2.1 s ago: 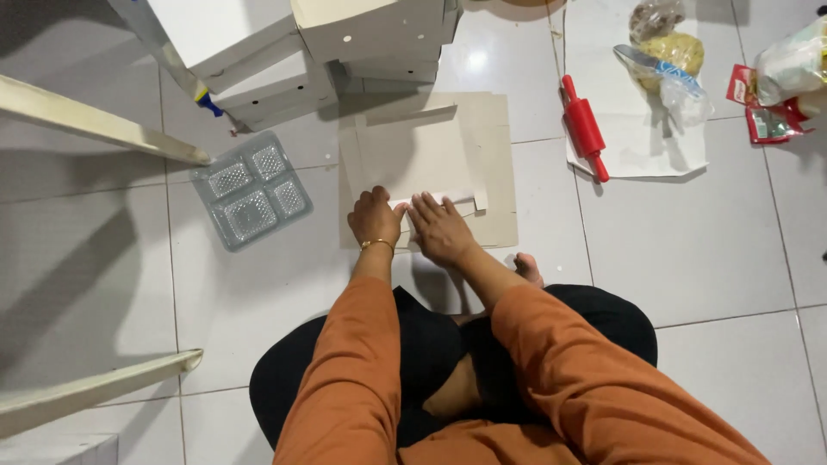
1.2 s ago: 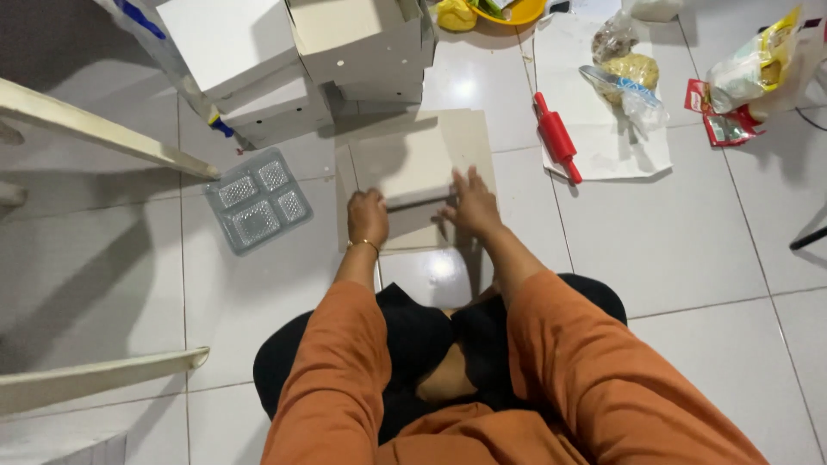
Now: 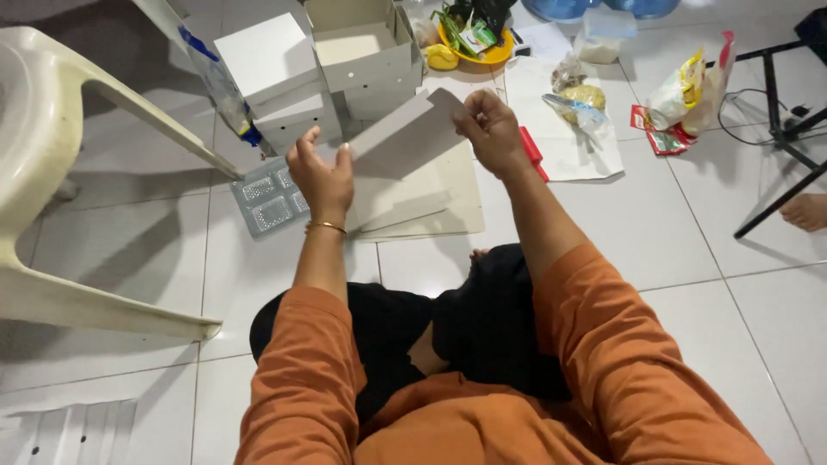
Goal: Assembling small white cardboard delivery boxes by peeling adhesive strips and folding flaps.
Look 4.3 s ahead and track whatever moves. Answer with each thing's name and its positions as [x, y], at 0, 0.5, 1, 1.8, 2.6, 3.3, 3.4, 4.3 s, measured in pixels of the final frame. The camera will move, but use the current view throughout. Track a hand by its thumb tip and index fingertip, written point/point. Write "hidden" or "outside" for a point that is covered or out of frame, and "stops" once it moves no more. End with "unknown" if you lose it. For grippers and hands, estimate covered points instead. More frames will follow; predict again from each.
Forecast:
white cardboard box blank: [394, 149] [381, 148] [386, 146] [408, 155] [399, 170] [431, 157] [409, 155] [376, 170]
left hand: [344, 150]/[317, 132] [401, 149]/[382, 128] [400, 159]/[398, 145] [354, 155]/[363, 153] [347, 158]/[355, 155] [393, 169]/[384, 146] [373, 167]/[370, 153] [398, 164]/[382, 144]
right hand: [454, 111]/[463, 113] [407, 146]/[408, 149] [405, 150]/[405, 149] [449, 124]/[480, 100] [433, 132]/[437, 114] [394, 157]/[391, 146] [394, 158]/[394, 129] [400, 164]/[399, 162]

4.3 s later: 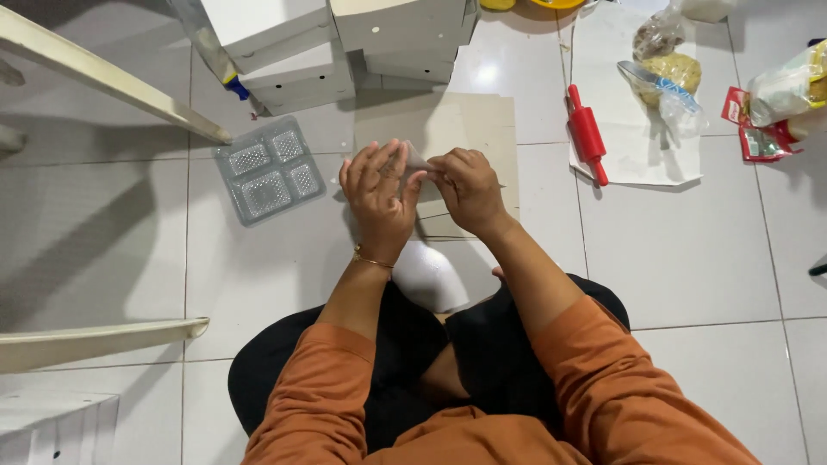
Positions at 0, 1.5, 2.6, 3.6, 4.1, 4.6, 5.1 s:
white cardboard box blank: [394, 178] [444, 166] [428, 104] [342, 165] [360, 142] [382, 121] [384, 172]
left hand: [425, 174]/[406, 146] [436, 182]/[425, 146] [403, 169]/[402, 165] [420, 173]/[414, 175] [406, 167]/[404, 165] [428, 186]/[434, 176] [446, 209]/[434, 181]
right hand: [427, 171]/[426, 168] [439, 167]/[438, 155] [405, 199]/[413, 177] [431, 171]/[433, 168] [429, 176]/[424, 178] [426, 172]/[440, 175] [436, 175]/[439, 186]

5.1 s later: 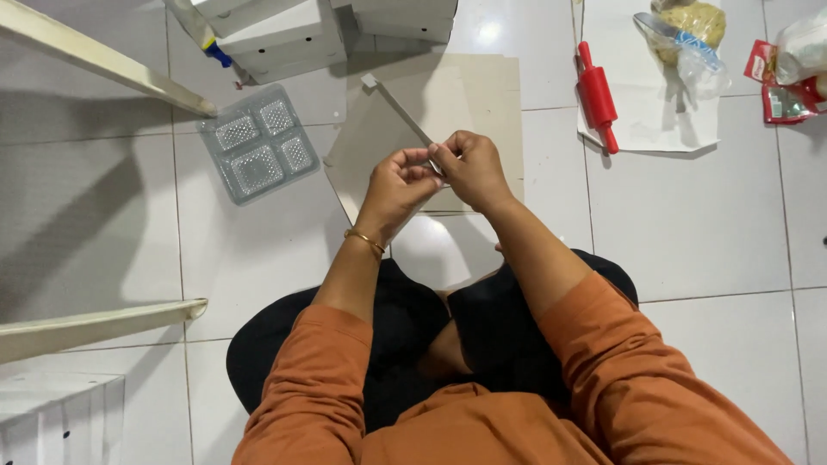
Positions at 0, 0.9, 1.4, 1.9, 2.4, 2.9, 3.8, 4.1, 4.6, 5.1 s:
white cardboard box blank: [381, 145] [394, 138] [389, 137] [387, 127] [448, 170] [449, 172] [431, 156] [405, 136] [413, 173] [410, 185]
left hand: [448, 183]/[435, 153] [415, 158]/[420, 163] [410, 167]/[410, 169] [411, 158]/[407, 154] [416, 161]/[412, 163] [415, 169]/[412, 171] [348, 148]/[352, 151] [326, 145]/[309, 116] [443, 140]/[436, 138] [432, 150]/[432, 154]
right hand: [437, 147]/[441, 159] [435, 153]/[434, 157] [430, 160]/[430, 166] [430, 145]/[420, 147] [421, 157]/[430, 159] [423, 170]/[424, 169] [491, 143]/[515, 67] [456, 155]/[469, 126] [452, 161]/[456, 113] [442, 170]/[448, 102]

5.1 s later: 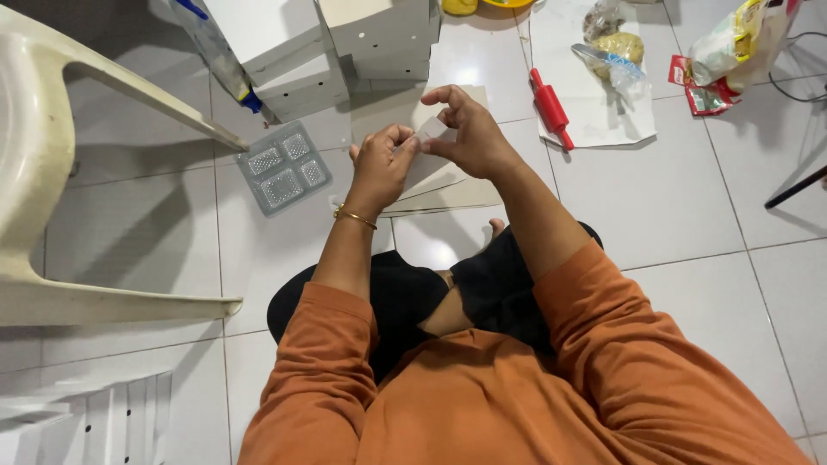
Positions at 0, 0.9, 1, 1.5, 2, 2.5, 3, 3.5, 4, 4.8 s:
white cardboard box blank: [403, 165] [411, 181] [411, 182] [406, 183] [398, 177] [398, 168] [400, 161] [407, 146] [418, 163] [437, 172]
left hand: [417, 138]/[418, 144] [412, 145]/[411, 156] [412, 147]/[410, 159] [417, 144]/[408, 151] [410, 136]/[408, 143] [420, 139]/[416, 144] [413, 133]/[416, 132] [332, 125]/[323, 124] [430, 147]/[421, 123] [413, 147]/[414, 123]
right hand: [425, 150]/[423, 100] [423, 145]/[417, 126] [424, 146]/[416, 129] [418, 145]/[416, 123] [415, 137]/[415, 112] [426, 138]/[421, 112] [425, 134]/[424, 103] [468, 124]/[460, 94] [416, 152]/[425, 129] [434, 153]/[433, 150]

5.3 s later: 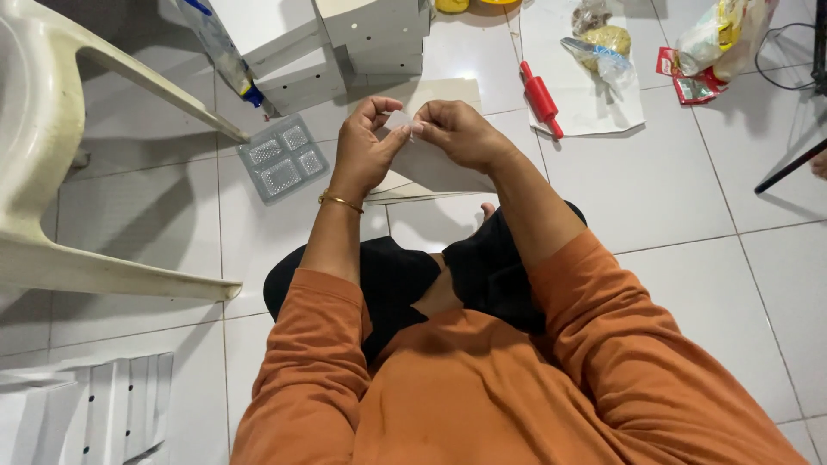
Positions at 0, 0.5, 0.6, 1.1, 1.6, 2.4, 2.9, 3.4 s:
white cardboard box blank: [430, 158] [444, 170] [437, 158] [409, 133] [383, 141] [376, 140] [390, 122] [396, 126]
left hand: [407, 127]/[400, 106] [411, 126]/[404, 113] [394, 118]/[392, 104] [343, 110]/[330, 77] [418, 117]/[411, 113] [406, 117]/[405, 116] [377, 102]/[374, 112] [361, 98]/[375, 86]
right hand: [414, 128]/[413, 134] [415, 129]/[419, 137] [431, 133]/[429, 117] [449, 116]/[453, 111] [421, 107]/[421, 115] [414, 118]/[415, 117] [394, 107]/[409, 60] [372, 132]/[398, 116]

